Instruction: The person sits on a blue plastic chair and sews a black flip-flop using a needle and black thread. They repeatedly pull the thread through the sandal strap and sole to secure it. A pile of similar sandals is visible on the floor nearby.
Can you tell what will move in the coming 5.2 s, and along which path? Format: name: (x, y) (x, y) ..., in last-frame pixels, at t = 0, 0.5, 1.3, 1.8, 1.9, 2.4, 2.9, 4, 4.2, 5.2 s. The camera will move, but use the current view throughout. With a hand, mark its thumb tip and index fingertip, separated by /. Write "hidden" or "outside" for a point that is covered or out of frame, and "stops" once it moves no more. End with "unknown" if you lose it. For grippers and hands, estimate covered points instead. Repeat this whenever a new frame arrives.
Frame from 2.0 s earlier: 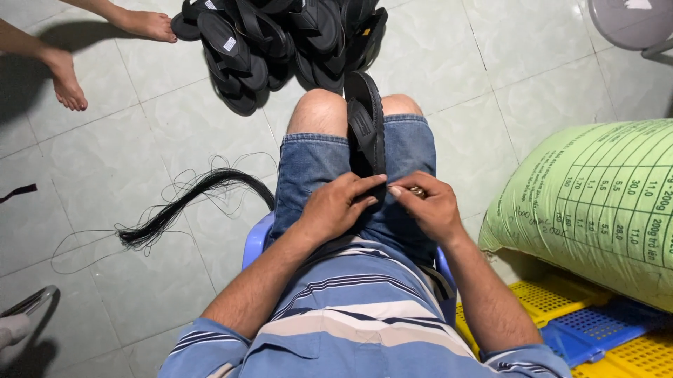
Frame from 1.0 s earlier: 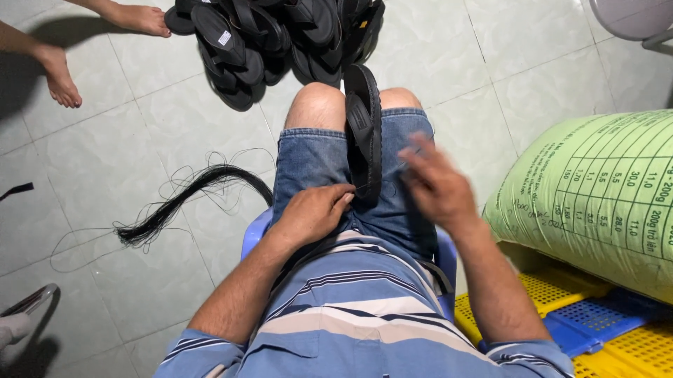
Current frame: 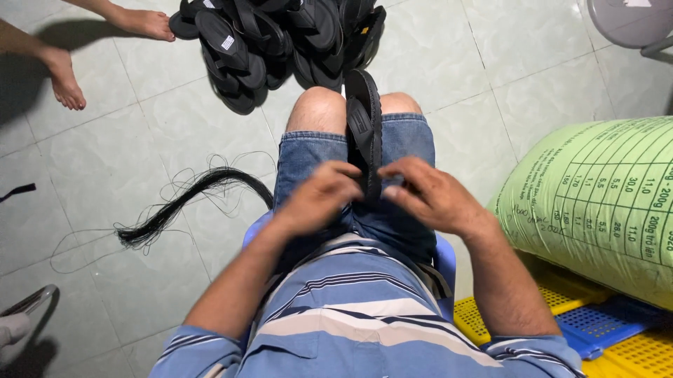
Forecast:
sewing needle with handle: (395, 183) (381, 185) (385, 185) (381, 191) (387, 192) (397, 190) (409, 186) (398, 182) (400, 186) (387, 179)
black sewing thread: (370, 189) (365, 186) (375, 189) (368, 191) (369, 191) (375, 189) (380, 187) (415, 138) (420, 138) (352, 182)
left hand: (353, 191)/(357, 195) (358, 199)/(362, 181) (377, 194)/(378, 189) (358, 209)/(357, 208) (369, 194)/(377, 192) (368, 189)/(384, 173) (357, 201)/(361, 179) (343, 200)/(347, 202) (305, 196)/(318, 216) (242, 151)/(233, 151)
right hand: (384, 191)/(381, 175) (396, 195)/(378, 184) (395, 194)/(384, 183) (389, 200)/(379, 190) (390, 198)/(381, 188) (411, 207)/(390, 187) (390, 184)/(390, 179) (387, 187)/(381, 165) (386, 185)/(385, 179) (395, 192)/(384, 175)

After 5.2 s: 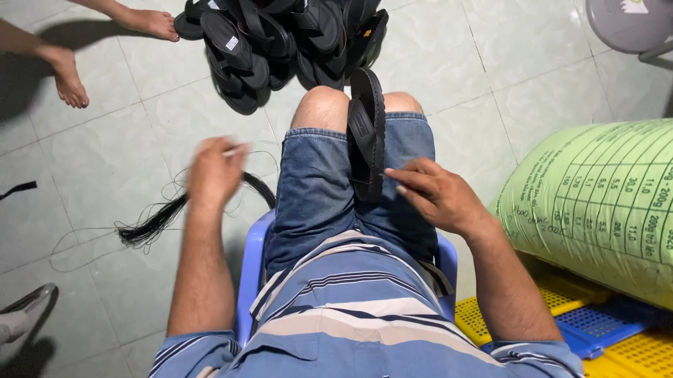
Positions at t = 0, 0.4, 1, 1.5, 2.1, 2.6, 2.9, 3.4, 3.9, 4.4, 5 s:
sewing needle with handle: (390, 175) (381, 182) (384, 184) (383, 183) (383, 183) (381, 185) (380, 184) (380, 184) (381, 183) (409, 187) (403, 184)
black sewing thread: (354, 180) (369, 183) (371, 184) (373, 185) (369, 182) (363, 182) (360, 182) (370, 182) (378, 184) stops
left hand: (246, 146)/(237, 146) (367, 201)/(368, 179) (377, 190)/(376, 188) (368, 195)/(367, 191) (369, 195)/(376, 174) (369, 193)/(360, 183) (349, 183)/(341, 174) (369, 196)/(375, 175) (366, 190)/(372, 171) (359, 181)/(370, 162) (358, 199)/(359, 172)
right hand: (398, 188)/(388, 171) (396, 195)/(378, 182) (398, 197)/(380, 186) (391, 192)/(381, 180) (389, 191)/(380, 180) (385, 196)/(378, 186) (386, 193)/(380, 184) (386, 192)/(379, 183) (385, 192)/(379, 183) (394, 193)/(395, 183) (396, 180)/(392, 188)

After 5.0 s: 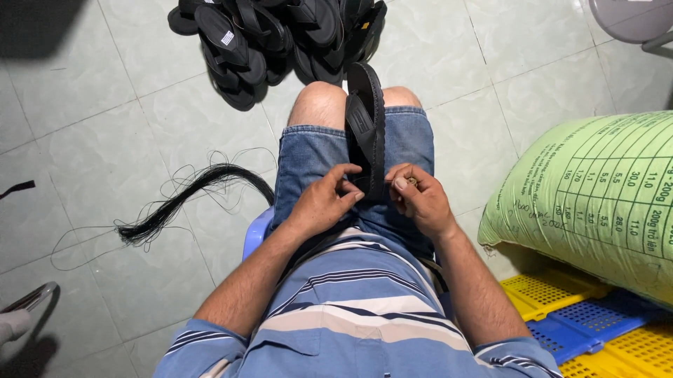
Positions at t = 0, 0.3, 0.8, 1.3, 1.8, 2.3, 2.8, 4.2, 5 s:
sewing needle with handle: (405, 183) (385, 186) (500, 147) (402, 180) (404, 188) (383, 176) (382, 176) (384, 176) (403, 184)
black sewing thread: (384, 184) (363, 185) (406, 156) (431, 146) (386, 163) (354, 175) hidden (369, 174) hidden
left hand: (359, 198)/(360, 170) (358, 194)/(357, 173) (344, 192)/(348, 190) (356, 176)/(363, 169) (369, 191)/(367, 166) (245, 140)/(237, 125) (373, 185)/(372, 179) (362, 180)/(364, 164) (360, 197)/(360, 173)
right hand: (398, 178)/(394, 186) (376, 186)/(368, 177) (493, 134)/(511, 121) (392, 177)/(386, 169) (395, 188)/(391, 188) (399, 189)/(382, 175) (399, 189)/(382, 176) (394, 185)/(384, 175) (386, 188)/(389, 187)

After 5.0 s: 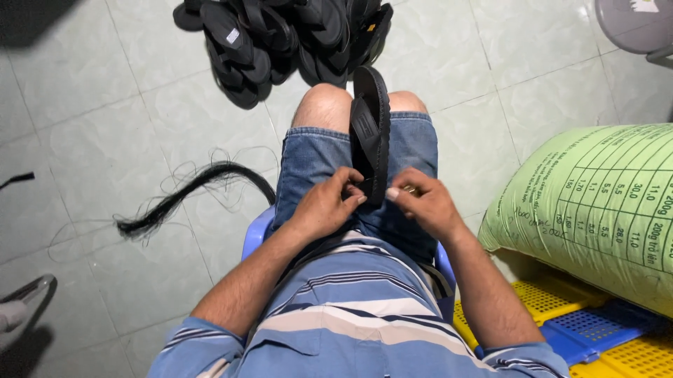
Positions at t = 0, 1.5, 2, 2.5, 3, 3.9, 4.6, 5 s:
sewing needle with handle: (405, 189) (405, 181) (412, 191) (391, 173) (384, 177) stops
black sewing thread: hidden (419, 146) (419, 156) (359, 177) hidden hidden (371, 176) (381, 173)
left hand: (361, 200)/(362, 177) (374, 197)/(366, 177) (353, 191)/(359, 169) (168, 148)/(156, 146) (373, 188)/(371, 178) (378, 184)/(381, 177) (361, 182)/(358, 167) (373, 183)/(385, 163)
right hand: (387, 193)/(390, 191) (393, 178)/(388, 171) (398, 193)/(399, 195) (401, 187)/(389, 170) (402, 190)/(384, 176) (394, 184)/(387, 174) (394, 188)/(385, 177) (404, 201)/(386, 178)

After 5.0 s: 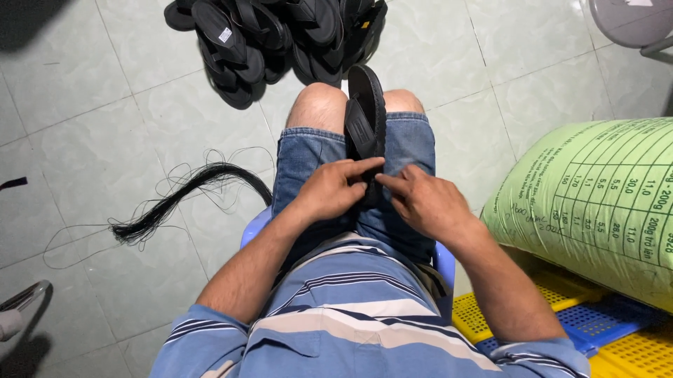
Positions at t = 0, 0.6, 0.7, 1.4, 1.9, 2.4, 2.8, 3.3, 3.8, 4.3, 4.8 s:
black flip-flop: (365, 131) (365, 135) (362, 136) (351, 140) (348, 135) (344, 132) (346, 129) (348, 128) (343, 126) stops
sewing needle with handle: (383, 181) (408, 176) (404, 180) (501, 180) (393, 184) (351, 175) (358, 175) (362, 170) (359, 169) (359, 172) (352, 169)
black sewing thread: (377, 173) (396, 169) (393, 172) hidden hidden hidden hidden hidden hidden hidden hidden
left hand: (368, 183)/(380, 163) (366, 188)/(357, 160) (377, 193)/(368, 158) (219, 162)/(194, 147) (353, 202)/(335, 171) (340, 193)/(326, 167) (352, 197)/(336, 168) (358, 191)/(342, 163) (353, 188)/(337, 161) (351, 188)/(335, 160) (344, 184)/(334, 158)
right hand: (399, 201)/(381, 178) (406, 181)/(420, 145) (404, 184)/(417, 149) (501, 170)/(510, 150) (385, 188)/(376, 171) (359, 186)/(351, 174) (367, 186)/(357, 174) (363, 176)/(355, 166) (355, 170)/(350, 162) (359, 177)/(349, 166) (352, 171)/(344, 163)

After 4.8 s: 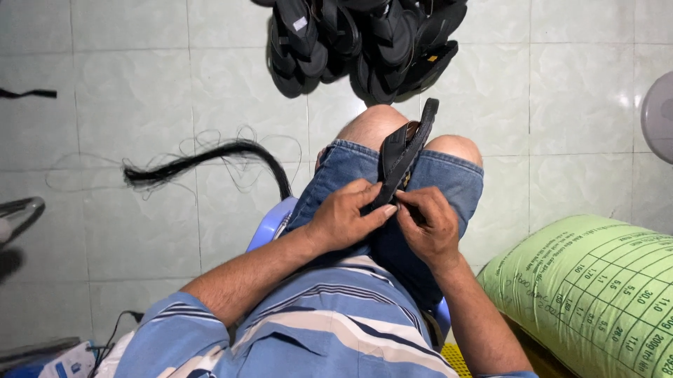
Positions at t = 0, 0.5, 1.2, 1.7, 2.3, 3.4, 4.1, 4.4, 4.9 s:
black flip-flop: (404, 156) (406, 162) (414, 167) (415, 166) (415, 173) (404, 175) (366, 144) stops
sewing needle with handle: (404, 201) (410, 208) (409, 206) (408, 205) (435, 221) hidden (504, 215) (477, 201) (525, 224)
black sewing thread: hidden hidden hidden hidden hidden (472, 177) (467, 201) (446, 187) hidden
loose strand of black thread: hidden hidden hidden hidden hidden hidden (205, 173) (197, 169) (179, 117)
left hand: (391, 212)/(386, 184) (369, 204)/(378, 189) (383, 205)/(389, 200) (387, 200)/(385, 188) (401, 210)/(419, 199) (402, 222)/(408, 163) (199, 168)/(202, 160) (223, 180)/(210, 170) (168, 116)/(172, 117)
right hand: (402, 202)/(398, 192) (403, 212)/(407, 198) (406, 211)/(406, 200) (406, 212)/(407, 200) (441, 248)/(432, 213) outside (497, 205)/(496, 196) (469, 197)/(473, 187) (513, 212)/(515, 202)

